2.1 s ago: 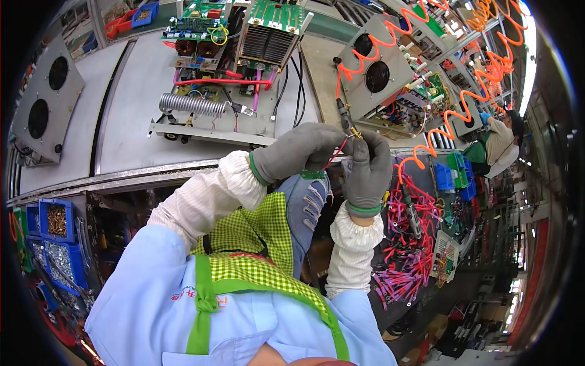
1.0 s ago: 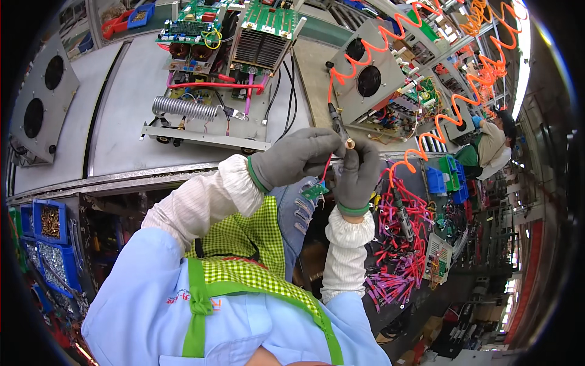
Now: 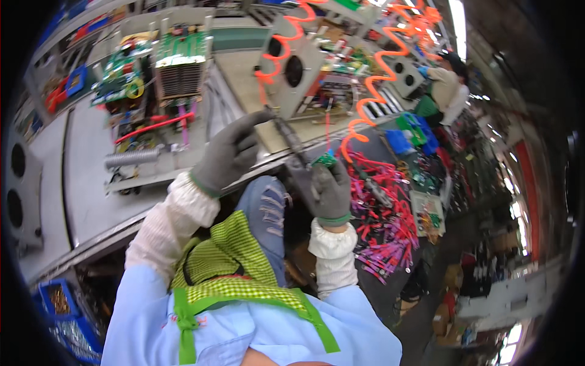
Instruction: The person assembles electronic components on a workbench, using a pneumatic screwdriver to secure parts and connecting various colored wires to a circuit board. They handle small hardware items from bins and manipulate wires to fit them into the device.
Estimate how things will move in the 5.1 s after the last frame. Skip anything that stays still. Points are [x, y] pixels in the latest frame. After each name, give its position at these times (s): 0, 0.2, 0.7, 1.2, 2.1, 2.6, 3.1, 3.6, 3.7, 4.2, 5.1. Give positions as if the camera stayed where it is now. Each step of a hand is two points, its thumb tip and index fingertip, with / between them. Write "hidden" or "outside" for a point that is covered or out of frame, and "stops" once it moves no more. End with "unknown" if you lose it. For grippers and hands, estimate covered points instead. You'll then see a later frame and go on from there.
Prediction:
small green circuit board with red leads: [324, 161] [351, 161] [418, 196] [425, 242] [411, 250] stops
left hand: [249, 122]/[269, 116] [252, 151]/[265, 152] [256, 182]/[265, 185] [246, 191]/[254, 197] [205, 196]/[215, 198] [108, 297]/[110, 286] unknown
right hand: [319, 167]/[317, 164] [347, 164]/[351, 159] [418, 200]/[422, 199] [424, 244]/[426, 245] [248, 226]/[241, 213] [156, 261]/[151, 259] [138, 277]/[139, 280] [134, 320]/[132, 311] [136, 318]/[134, 309] [178, 303]/[177, 293] [425, 237]/[427, 235]

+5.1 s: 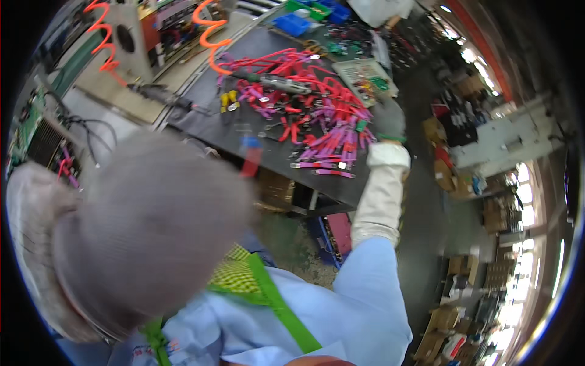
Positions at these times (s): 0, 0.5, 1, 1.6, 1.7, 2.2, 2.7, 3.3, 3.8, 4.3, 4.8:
small green circuit board with red leads: [362, 125] [358, 125] [389, 109] [365, 112] [363, 108] [369, 105] [376, 114] [377, 126] [365, 129] [379, 149] [395, 173]
small green circuit board with red leads: [250, 143] [331, 128] [353, 124] [355, 122] [356, 121] [358, 119] [361, 128] hidden hidden hidden [372, 177]
left hand: [202, 214]/[187, 212] [273, 155]/[264, 142] [352, 102]/[345, 111] [358, 106]/[355, 121] [355, 102]/[353, 116] [358, 100]/[364, 108] [366, 109]/[371, 118] [369, 120]/[371, 130] [366, 139]/[350, 141] [373, 157]/[356, 152] [402, 165]/[386, 171]
right hand: [366, 103]/[369, 100] [358, 124]/[364, 126] [381, 116]/[389, 113] [361, 121]/[366, 114] [361, 122]/[370, 111] [366, 124]/[378, 107] [371, 131]/[384, 118] [371, 141]/[384, 128] [381, 140]/[389, 131] [405, 137]/[398, 136] [430, 147]/[425, 140]

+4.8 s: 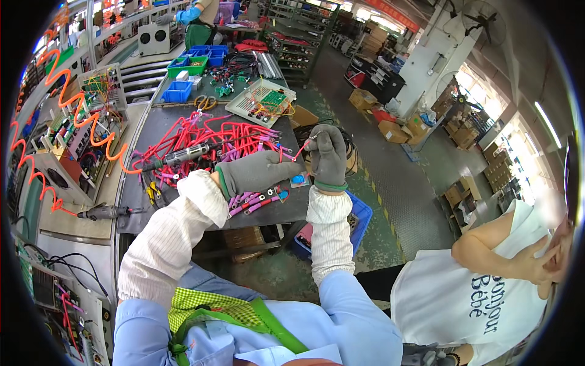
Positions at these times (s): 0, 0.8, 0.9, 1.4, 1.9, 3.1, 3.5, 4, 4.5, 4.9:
small green circuit board with red leads: [299, 180] [347, 170] [348, 168] [346, 167] [302, 165] [287, 190] [282, 192] [204, 255] hidden hidden
small green circuit board with red leads: [282, 195] [339, 202] [338, 200] [332, 200] [298, 190] [229, 267] [210, 258] [142, 277] [116, 307] [119, 330]
left hand: [300, 170]/[295, 182] [327, 182]/[344, 166] [331, 176]/[344, 163] [328, 180]/[341, 167] [303, 155]/[304, 166] [222, 242]/[231, 252] [196, 234]/[208, 243] [114, 269]/[126, 265] [93, 324]/[95, 314] [101, 346]/[99, 337]
right hand: [323, 135]/[317, 131] [342, 128]/[330, 120] [341, 127]/[330, 119] [336, 129]/[324, 121] [314, 161]/[299, 154] [296, 189]/[293, 182] [290, 185]/[289, 176] [150, 276]/[141, 271] [127, 307]/[114, 297] [97, 291]/[81, 276]

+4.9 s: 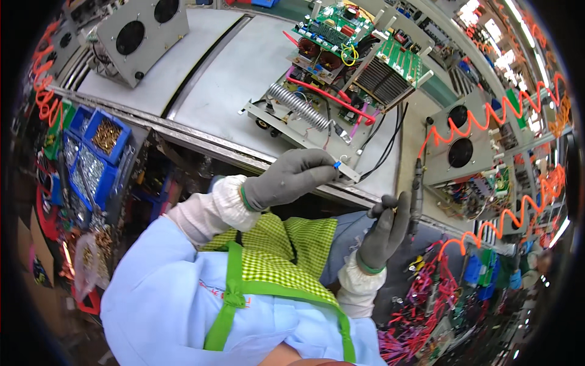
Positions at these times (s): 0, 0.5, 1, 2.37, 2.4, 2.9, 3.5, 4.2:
small green circuit board with red leads: [339, 214] [308, 198] hidden hidden hidden hidden hidden hidden
brass bolt: [395, 210] [325, 166] [336, 175] hidden hidden hidden hidden [363, 134]
left hand: [331, 173]/[338, 174] [309, 162]/[308, 178] [329, 184]/[323, 198] [316, 138]/[313, 122] [315, 136]/[313, 122] [324, 137]/[326, 120] [326, 137]/[326, 119] [321, 124]/[320, 119]
right hand: [388, 212]/[405, 192] [325, 176]/[332, 160] [342, 183]/[338, 170] [362, 152]/[365, 142] [361, 152]/[365, 142] [363, 138]/[359, 126] [357, 132]/[356, 119] [365, 139]/[365, 130]

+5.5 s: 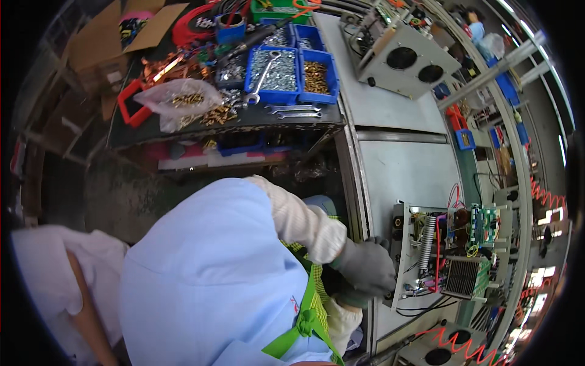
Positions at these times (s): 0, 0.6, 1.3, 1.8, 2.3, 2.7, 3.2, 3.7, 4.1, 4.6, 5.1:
small silver nut: hidden hidden hidden hidden hidden hidden hidden [372, 241] [395, 282] hidden hidden
left hand: [387, 290]/[384, 281] [293, 90]/[305, 78] [210, 59]/[208, 54] [181, 31]/[180, 35] [190, 37]/[191, 31] [206, 60]/[205, 50] [352, 188]/[353, 203] [384, 219]/[389, 241] [408, 272]/[412, 284] [389, 304]/[394, 303] [411, 277]/[406, 281]
right hand: [381, 269]/[389, 250] [335, 188]/[336, 181] [383, 185]/[381, 180] [379, 188]/[380, 183] [381, 188]/[383, 183] [387, 184]/[389, 179] [341, 204]/[342, 192] [386, 260]/[396, 252] [394, 291]/[406, 286] [396, 303]/[400, 297] [426, 293]/[416, 285]

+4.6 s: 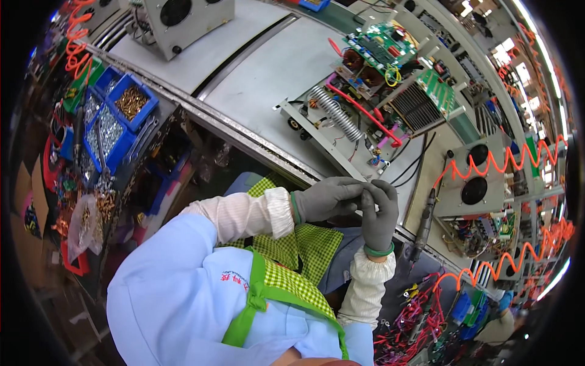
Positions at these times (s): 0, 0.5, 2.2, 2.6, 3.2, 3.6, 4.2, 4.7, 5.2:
left hand: [361, 201]/[367, 193] [365, 154]/[366, 160] [366, 172]/[363, 166] [359, 162]/[358, 156] [345, 146]/[356, 128] [346, 148]/[349, 136] [366, 162]/[370, 155] [366, 151]/[372, 155] [369, 152]/[376, 154]
right hand: [367, 193]/[367, 184] [396, 154]/[382, 153] [379, 147]/[372, 145] [356, 156]/[355, 141] [355, 130]/[358, 126] [356, 138]/[359, 133] [373, 149]/[380, 153] [372, 137]/[383, 145] [375, 148]/[387, 158]

